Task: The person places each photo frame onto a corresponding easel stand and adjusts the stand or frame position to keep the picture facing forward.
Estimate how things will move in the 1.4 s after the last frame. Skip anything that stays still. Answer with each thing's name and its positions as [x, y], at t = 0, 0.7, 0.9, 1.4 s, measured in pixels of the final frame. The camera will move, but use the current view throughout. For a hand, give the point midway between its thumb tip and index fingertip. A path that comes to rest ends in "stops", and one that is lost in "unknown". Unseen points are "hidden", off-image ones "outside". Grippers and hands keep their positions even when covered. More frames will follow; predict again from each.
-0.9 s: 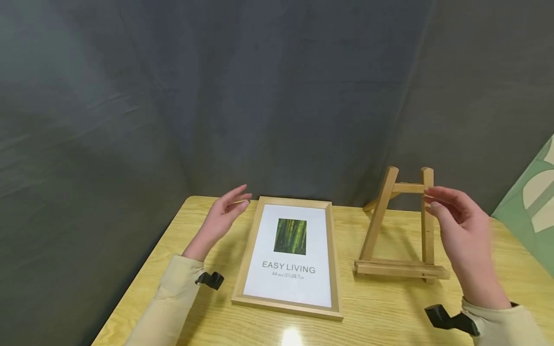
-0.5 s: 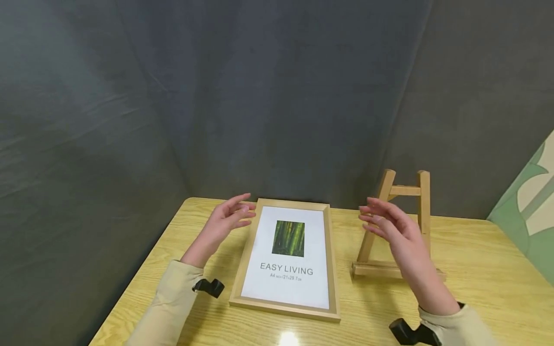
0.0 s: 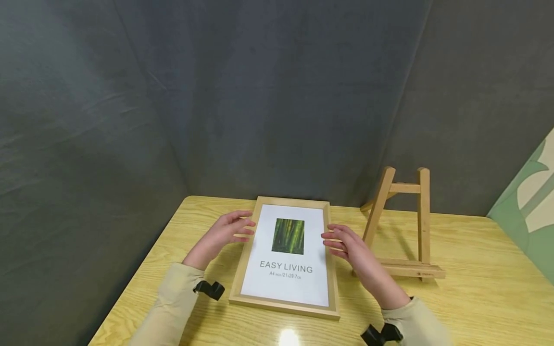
left hand: [257, 218] [257, 230] [257, 231] [254, 226]

